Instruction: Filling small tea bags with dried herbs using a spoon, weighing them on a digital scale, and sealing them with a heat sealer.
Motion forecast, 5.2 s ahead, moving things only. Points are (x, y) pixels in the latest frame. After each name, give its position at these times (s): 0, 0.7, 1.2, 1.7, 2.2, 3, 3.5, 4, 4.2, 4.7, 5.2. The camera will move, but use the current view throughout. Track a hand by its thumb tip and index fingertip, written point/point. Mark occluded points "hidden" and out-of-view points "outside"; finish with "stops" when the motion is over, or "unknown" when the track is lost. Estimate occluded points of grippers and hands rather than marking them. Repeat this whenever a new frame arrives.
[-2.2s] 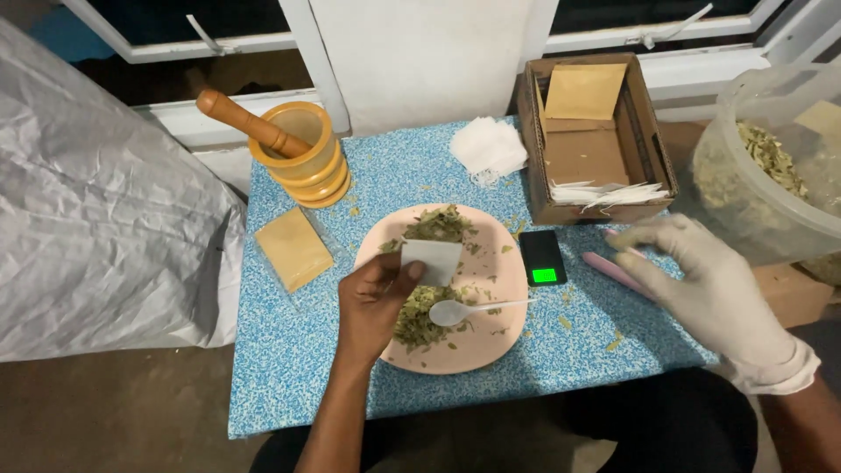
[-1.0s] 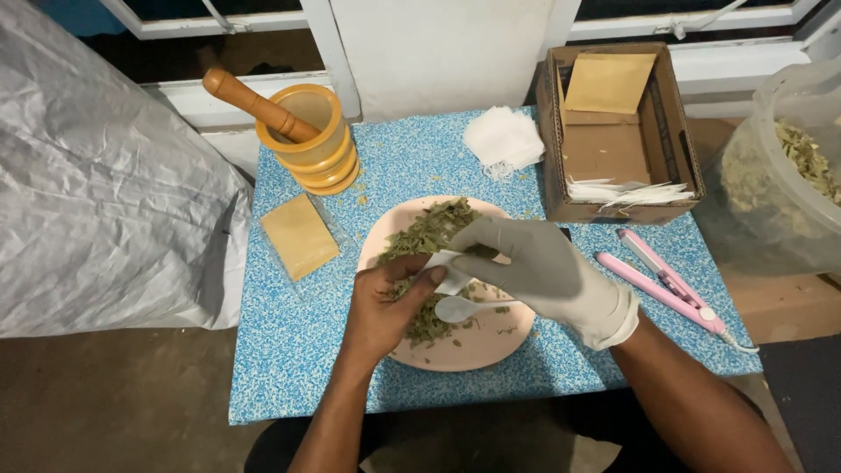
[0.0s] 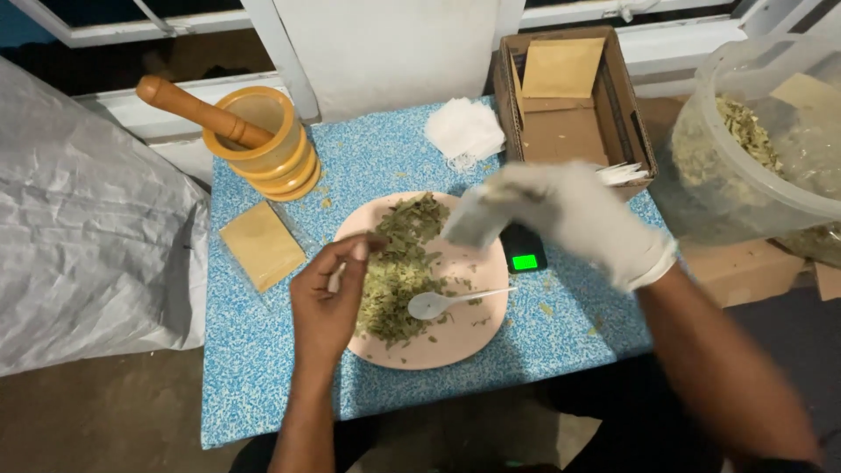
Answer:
white filled tea bag: (472, 221) (589, 159) hidden hidden hidden hidden hidden hidden hidden hidden hidden
white tea bag: hidden hidden hidden hidden hidden hidden (447, 121) (442, 126) (436, 132) (387, 239) (395, 249)
left hand: (365, 247)/(378, 236) (347, 247)/(360, 241) (345, 246)/(359, 240) (328, 244)/(345, 237) (334, 247)/(350, 240) (328, 242)/(341, 229) (324, 242)/(338, 227) (342, 252)/(349, 240) (349, 253)/(353, 237) (397, 268)/(387, 246) (384, 263)/(382, 260)
right hand: (491, 208)/(478, 199) (588, 153)/(607, 156) (567, 198)/(580, 162) (583, 211)/(577, 172) (577, 211)/(572, 146) (466, 152)/(465, 144) (462, 146)/(465, 138) (450, 112)/(457, 115) (441, 135)/(450, 133) (395, 250)/(396, 242) (407, 253)/(407, 250)

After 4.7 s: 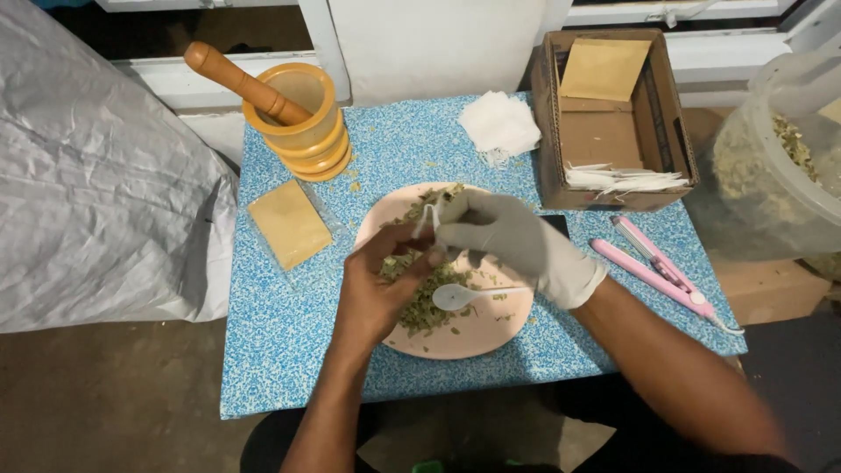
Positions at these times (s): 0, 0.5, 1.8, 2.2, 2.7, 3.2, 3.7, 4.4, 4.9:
white tea bag: (431, 223) (437, 234) (429, 259) (402, 246) (387, 246) (383, 247) (383, 248) (391, 255) (408, 269)
white plastic spoon: (472, 294) (472, 294) (472, 294) (472, 294) (470, 293) (486, 303) (461, 308) (468, 276) (494, 244)
left hand: (442, 252)/(431, 230) (429, 247)/(426, 244) (452, 283)/(426, 209) (413, 259)/(407, 223) (402, 257)/(394, 218) (398, 258)/(388, 220) (398, 259)/(388, 219) (407, 265)/(400, 225) (419, 285)/(419, 243)
right hand: (437, 235)/(436, 228) (447, 240)/(445, 238) (453, 252)/(441, 238) (452, 245)/(438, 230) (488, 295)/(501, 290) (513, 293)/(520, 301) (483, 288)/(500, 304) (483, 277)/(493, 269) (520, 240)/(509, 239)

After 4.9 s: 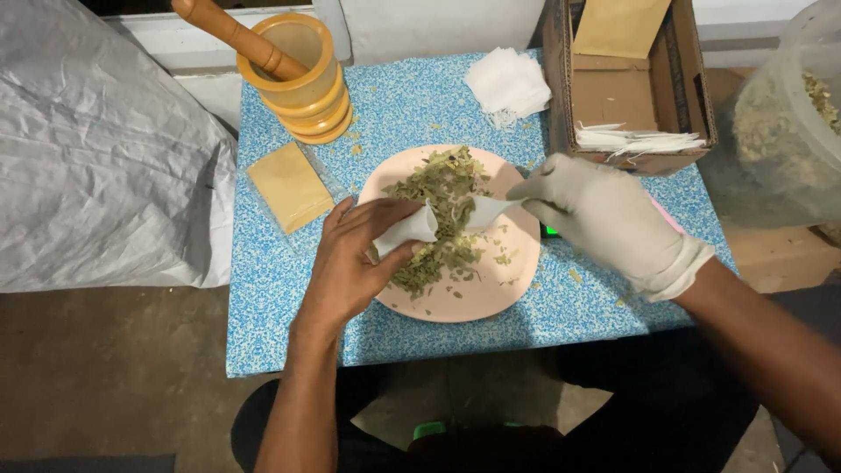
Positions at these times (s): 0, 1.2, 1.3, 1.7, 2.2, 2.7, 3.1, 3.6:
white tea bag: (407, 230) (419, 238) (422, 237) (427, 233) (405, 221) (386, 208) stops
white plastic spoon: (497, 206) (477, 215) (472, 216) (447, 216) (466, 194) (493, 240) (471, 290) (451, 265)
left hand: (419, 246)/(419, 203) (432, 253)/(427, 209) (435, 258)/(430, 212) (437, 252)/(431, 209) (418, 238)/(410, 204) (399, 227)/(388, 181) stops
right hand: (524, 202)/(512, 201) (499, 216)/(498, 215) (503, 213)/(507, 215) (522, 189)/(509, 230) (546, 155)/(541, 202) (524, 230)/(524, 231) (492, 277)/(485, 272) (471, 263)/(459, 259)

